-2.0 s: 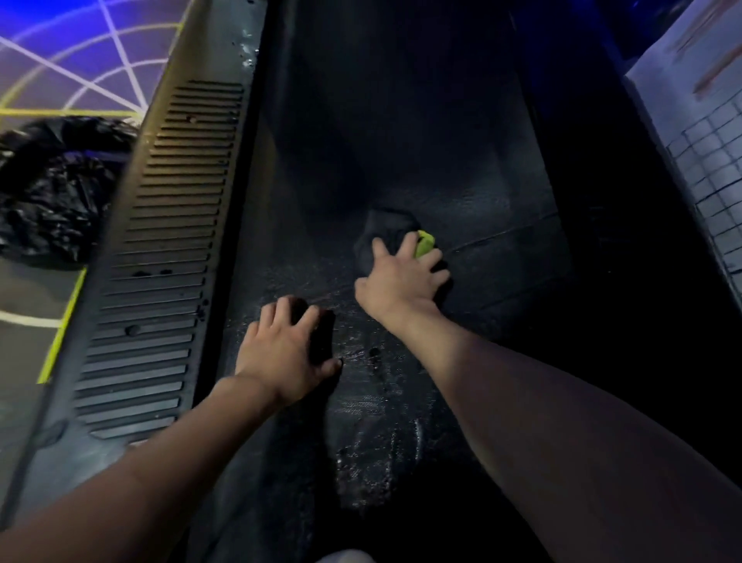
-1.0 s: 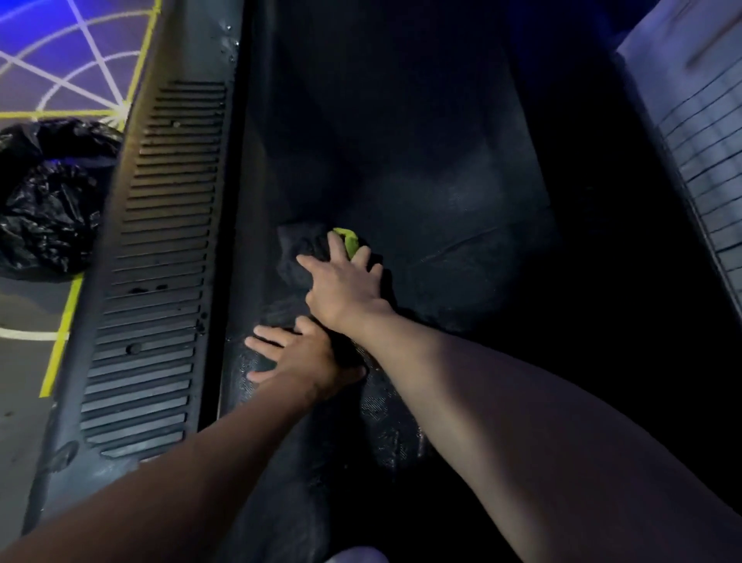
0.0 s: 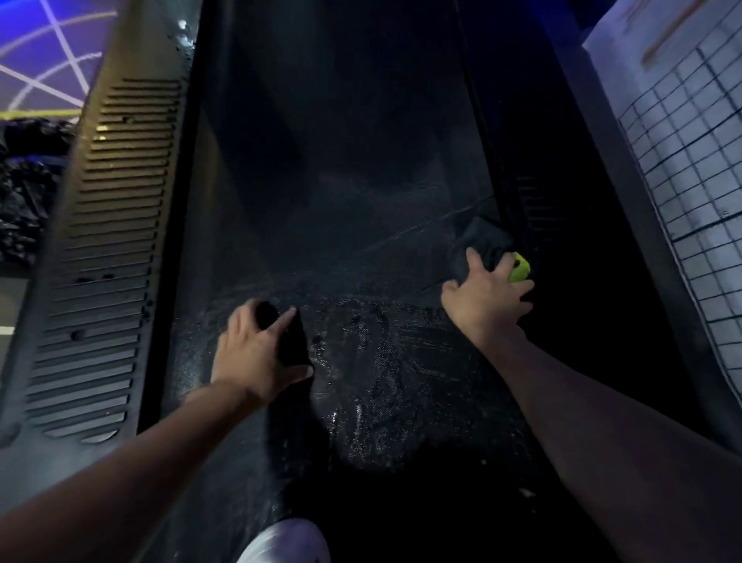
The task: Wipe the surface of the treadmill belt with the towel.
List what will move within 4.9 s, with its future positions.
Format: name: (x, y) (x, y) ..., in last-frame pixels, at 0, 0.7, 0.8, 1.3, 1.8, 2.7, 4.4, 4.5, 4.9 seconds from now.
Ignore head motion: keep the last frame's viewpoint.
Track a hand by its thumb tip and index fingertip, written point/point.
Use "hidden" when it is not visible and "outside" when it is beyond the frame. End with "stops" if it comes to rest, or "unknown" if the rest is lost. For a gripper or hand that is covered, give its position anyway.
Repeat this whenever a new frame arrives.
dark gray and lime green towel: (487, 252) (228, 272) (197, 281) (245, 276) (311, 252) (493, 279) (202, 309) (230, 304) (380, 291)
left hand: (312, 372)/(284, 307) (249, 422)/(227, 357) (236, 422)/(227, 370) (286, 413)/(244, 337) (314, 388)/(260, 321) (316, 414)/(295, 325) unknown
right hand: (453, 280)/(473, 250) (190, 316)/(206, 273) (160, 335)/(176, 281) (239, 319)/(229, 295) (298, 290)/(300, 255) (461, 308)/(484, 278) (197, 352)/(189, 319) (223, 350)/(216, 315) (362, 333)/(367, 290)

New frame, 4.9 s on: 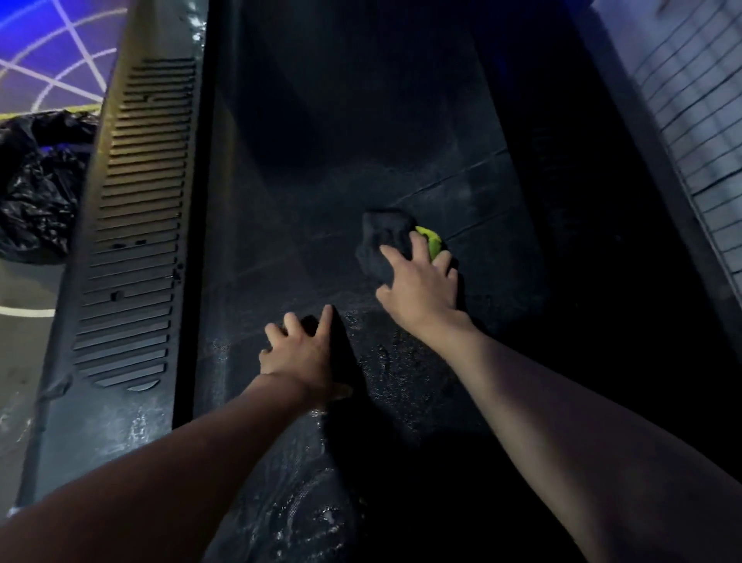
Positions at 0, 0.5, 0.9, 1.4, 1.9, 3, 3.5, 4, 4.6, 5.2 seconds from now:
dark gray and lime green towel: (398, 244) (528, 255) (524, 255) (523, 256) (529, 257) (417, 273) (212, 317) (256, 331) (485, 305) (519, 313)
left hand: (356, 396)/(328, 301) (349, 394)/(335, 321) (377, 413)/(335, 317) (375, 410)/(374, 304) (377, 416)/(379, 307) (326, 435)/(298, 361) unknown
right hand: (383, 285)/(385, 245) (502, 289)/(522, 253) (496, 291)/(509, 253) (496, 290)/(509, 252) (498, 290)/(517, 248) (388, 301)/(405, 269) (189, 363)/(198, 320) (245, 358)/(245, 317) (462, 327)/(480, 291) (493, 338)/(514, 298)

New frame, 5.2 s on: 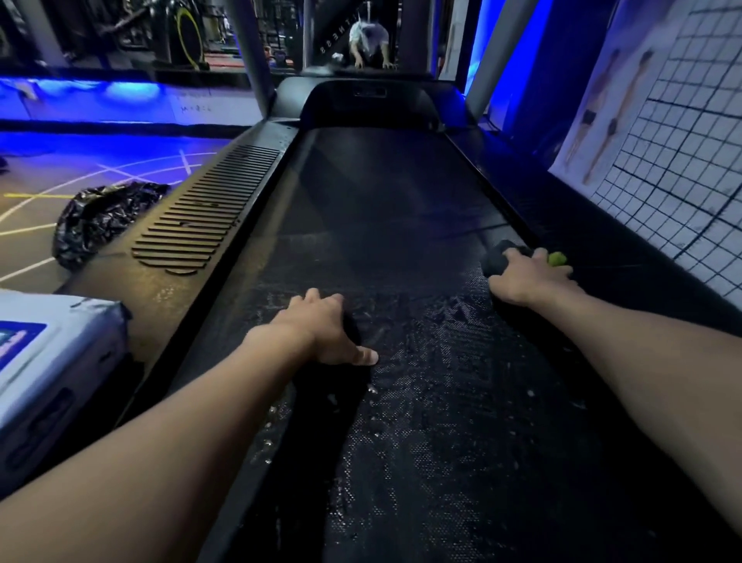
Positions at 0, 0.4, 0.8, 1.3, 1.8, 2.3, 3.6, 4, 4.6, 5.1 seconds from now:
dark gray and lime green towel: (515, 259) (378, 255) (244, 263) (323, 265) (513, 271) (520, 277) (274, 286) (441, 281) (543, 294) (336, 292)
left hand: (378, 363)/(341, 311) (343, 383)/(330, 343) (296, 395)/(300, 368) (341, 346)/(340, 319) (435, 358)/(406, 341) (403, 382)/(394, 341) (338, 407)/(325, 345) (417, 376)/(404, 346) (409, 402)/(398, 341) (328, 421)/(336, 377)
right hand: (495, 280)/(509, 256) (359, 277)/(369, 251) (215, 288)/(227, 262) (312, 285)/(314, 257) (498, 290)/(509, 265) (493, 296)/(507, 272) (266, 306)/(257, 275) (433, 301)/(429, 272) (520, 316)/(529, 282) (316, 322)/(323, 291)

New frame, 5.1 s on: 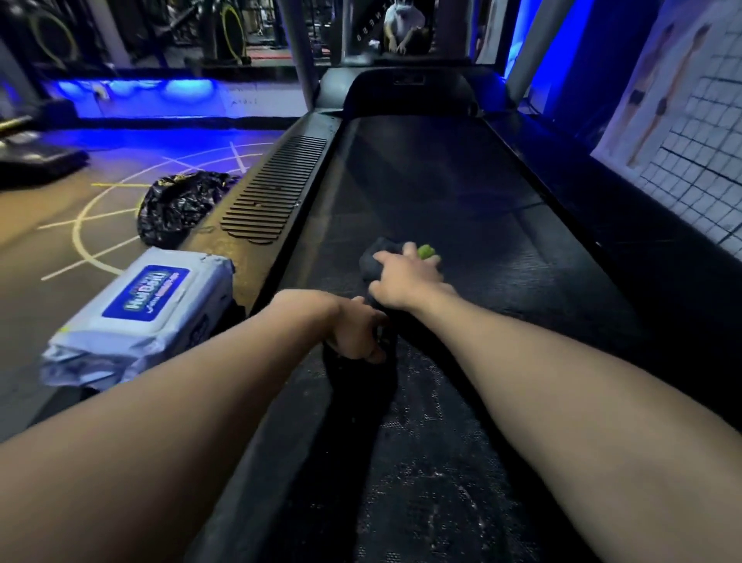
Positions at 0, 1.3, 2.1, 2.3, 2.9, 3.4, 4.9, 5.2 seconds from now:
dark gray and lime green towel: (388, 259) (593, 282) (454, 274) (375, 273) (301, 282) (502, 290) (287, 312) (386, 308)
left hand: (385, 356)/(389, 326) (495, 359)/(470, 331) (411, 366)/(408, 344) (362, 372)/(362, 349) (317, 364)/(310, 345) (450, 378)/(442, 360) (285, 408)/(290, 388) (381, 414)/(384, 398)
right hand: (372, 282)/(376, 258) (579, 301)/(582, 273) (434, 299)/(438, 276) (352, 297)/(359, 276) (293, 309)/(285, 277) (494, 314)/(492, 282) (274, 342)/(269, 305) (378, 342)/(371, 305)

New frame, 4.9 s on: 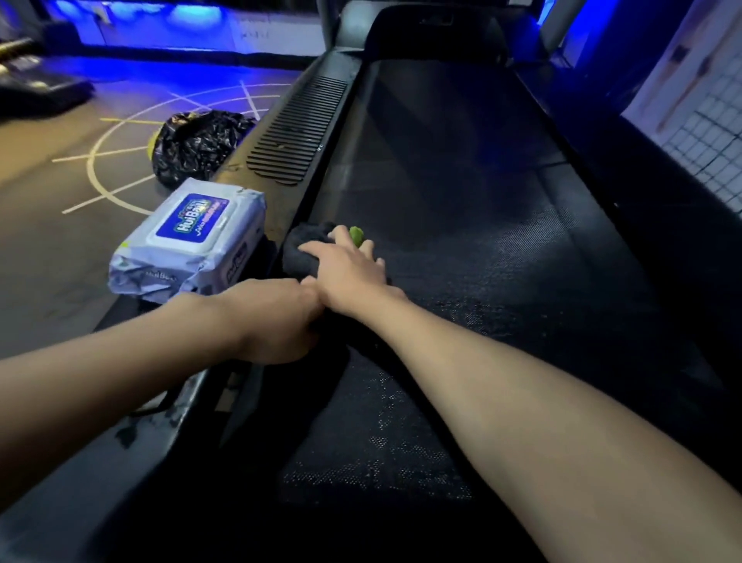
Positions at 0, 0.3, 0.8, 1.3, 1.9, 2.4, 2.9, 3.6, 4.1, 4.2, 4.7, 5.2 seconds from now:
dark gray and lime green towel: (318, 248) (409, 250) (648, 295) (553, 279) (305, 264) (404, 273) (655, 331) (504, 299) (293, 298) (296, 299) (455, 305) (712, 379)
left hand: (320, 328)/(323, 313) (404, 339)/(406, 328) (530, 358)/(523, 337) (456, 363)/(476, 342) (277, 363)/(269, 357) (387, 389)/(370, 360) (550, 440)/(544, 395) (488, 469)/(507, 423) (347, 487)/(372, 449) (346, 484)/(373, 452) (468, 468)/(457, 448) (587, 483)/(572, 453)
right hand: (306, 275)/(300, 241) (401, 280)/(396, 247) (619, 317)/(627, 288) (523, 303)/(532, 275) (284, 296)/(282, 273) (391, 307)/(385, 270) (625, 353)/(636, 315) (469, 330)/(482, 291) (245, 346)/(270, 309) (256, 345)/(270, 308) (446, 341)/(438, 301) (685, 399)/(695, 360)

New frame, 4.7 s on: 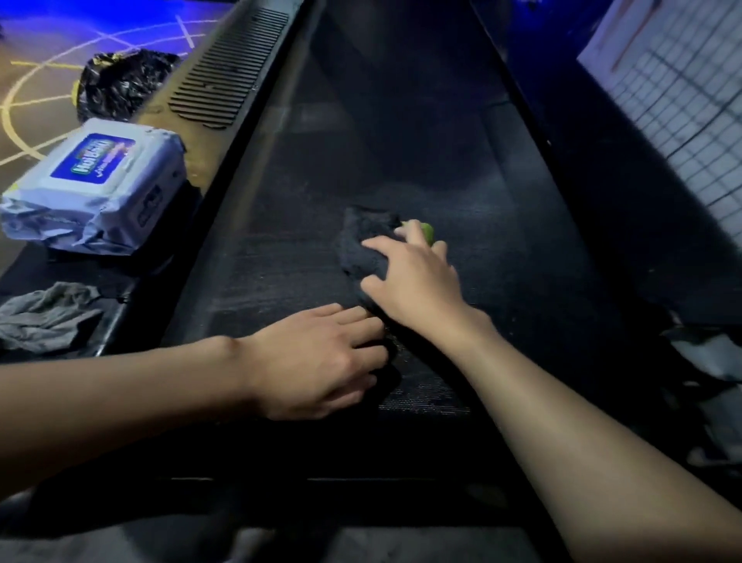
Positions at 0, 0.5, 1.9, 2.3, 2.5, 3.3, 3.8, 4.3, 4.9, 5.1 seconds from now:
dark gray and lime green towel: (378, 241) (600, 296) (302, 272) (497, 295) (597, 325) (334, 313) (247, 320) (519, 317) (444, 256) (325, 247)
left hand: (376, 381)/(371, 367) (475, 384)/(473, 364) (287, 406)/(303, 389) (443, 407)/(457, 383) (489, 398)/(490, 381) (252, 365)/(274, 358) (189, 374)/(218, 322) (441, 362)/(479, 301) (353, 324)/(364, 314) (260, 291)/(272, 277)
right hand: (368, 275)/(363, 239) (576, 314)/(591, 281) (293, 314)/(280, 271) (480, 332)/(482, 290) (570, 355)/(578, 315) (286, 371)/(307, 322) (219, 394)/(216, 354) (477, 360)/(495, 312) (404, 287)/(422, 256) (294, 292)/(299, 256)

